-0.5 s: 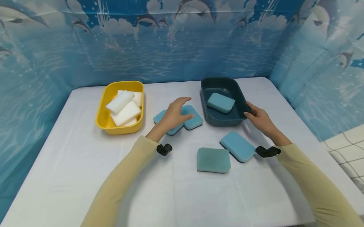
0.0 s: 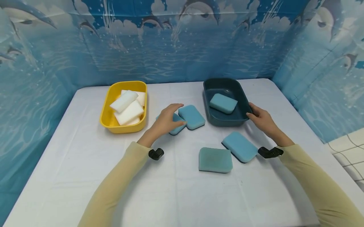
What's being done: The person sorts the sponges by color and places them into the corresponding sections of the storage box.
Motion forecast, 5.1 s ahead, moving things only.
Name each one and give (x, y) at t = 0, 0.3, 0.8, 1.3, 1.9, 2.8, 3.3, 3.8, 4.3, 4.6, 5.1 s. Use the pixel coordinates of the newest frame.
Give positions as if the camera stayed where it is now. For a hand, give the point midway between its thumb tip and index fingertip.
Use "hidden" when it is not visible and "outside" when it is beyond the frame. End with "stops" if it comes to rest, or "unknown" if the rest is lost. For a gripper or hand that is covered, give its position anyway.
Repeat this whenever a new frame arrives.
light blue sponge: (177, 125) (177, 125) (177, 125) (174, 120) (177, 122) (178, 122) (179, 121) (183, 116) (184, 113) (190, 109) (200, 105)
left hand: (191, 113) (185, 116) (181, 119) (178, 123) (179, 123) (178, 123) (179, 123) (178, 119) (178, 115) (184, 112) (193, 108)

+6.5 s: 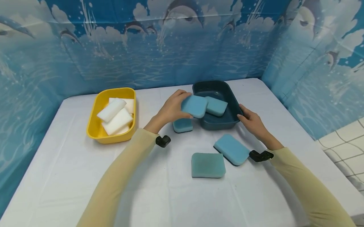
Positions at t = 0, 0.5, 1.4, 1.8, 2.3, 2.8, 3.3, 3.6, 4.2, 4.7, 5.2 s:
light blue sponge: (195, 106) (200, 101) (207, 98) (210, 95) (210, 101) stops
light blue sponge: (183, 125) (183, 125) (183, 125) (183, 125) (183, 125) (183, 125) (183, 125) (183, 125) (183, 125) (176, 119) (176, 120)
left hand: (198, 105) (202, 100) (209, 97) (212, 95) (208, 95) (200, 96) (192, 102) (189, 107) (187, 115) (188, 118) (186, 119)

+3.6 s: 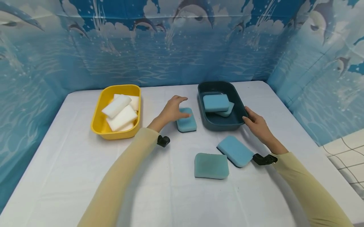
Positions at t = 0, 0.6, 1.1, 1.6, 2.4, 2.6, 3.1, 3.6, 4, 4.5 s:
light blue sponge: (186, 120) (186, 120) (186, 119) (186, 120) (187, 121) (189, 122) (192, 121) (193, 118) (198, 115) (208, 113)
left hand: (195, 107) (193, 115) (193, 118) (192, 119) (193, 121) (194, 121) (197, 120) (199, 118) (204, 115) (213, 112)

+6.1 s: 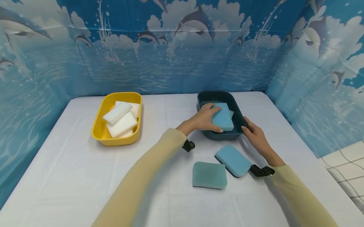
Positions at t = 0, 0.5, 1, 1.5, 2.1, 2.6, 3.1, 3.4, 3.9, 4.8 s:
light blue sponge: (222, 118) (224, 117) (220, 112) (215, 120) stops
left hand: (228, 118) (229, 118) (225, 112) (227, 113) (228, 114) (225, 115) (218, 123) (216, 127) (213, 133) (209, 146)

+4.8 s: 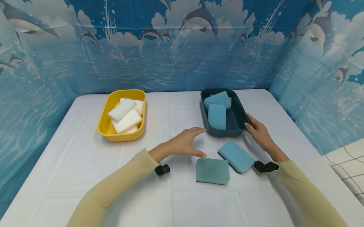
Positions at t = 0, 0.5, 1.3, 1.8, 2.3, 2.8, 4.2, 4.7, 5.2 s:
gray-green sponge: (213, 171) (213, 171) (214, 172) (214, 171) (213, 171) (213, 169) (218, 152) (223, 143) (224, 135)
left hand: (212, 142) (213, 157) (214, 170) (214, 169) (214, 168) (215, 166) (219, 149) (224, 141) (225, 134)

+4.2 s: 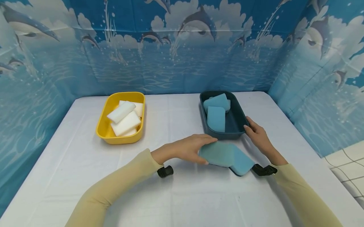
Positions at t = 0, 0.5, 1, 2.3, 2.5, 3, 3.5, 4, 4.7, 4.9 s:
gray-green sponge: (217, 154) (222, 145) (223, 137) (229, 120) (228, 120) (230, 116) (229, 119) (227, 119) stops
left hand: (218, 151) (223, 143) (224, 136) (230, 120) (229, 119) (230, 117) (233, 118) (230, 120) (218, 122) (212, 123)

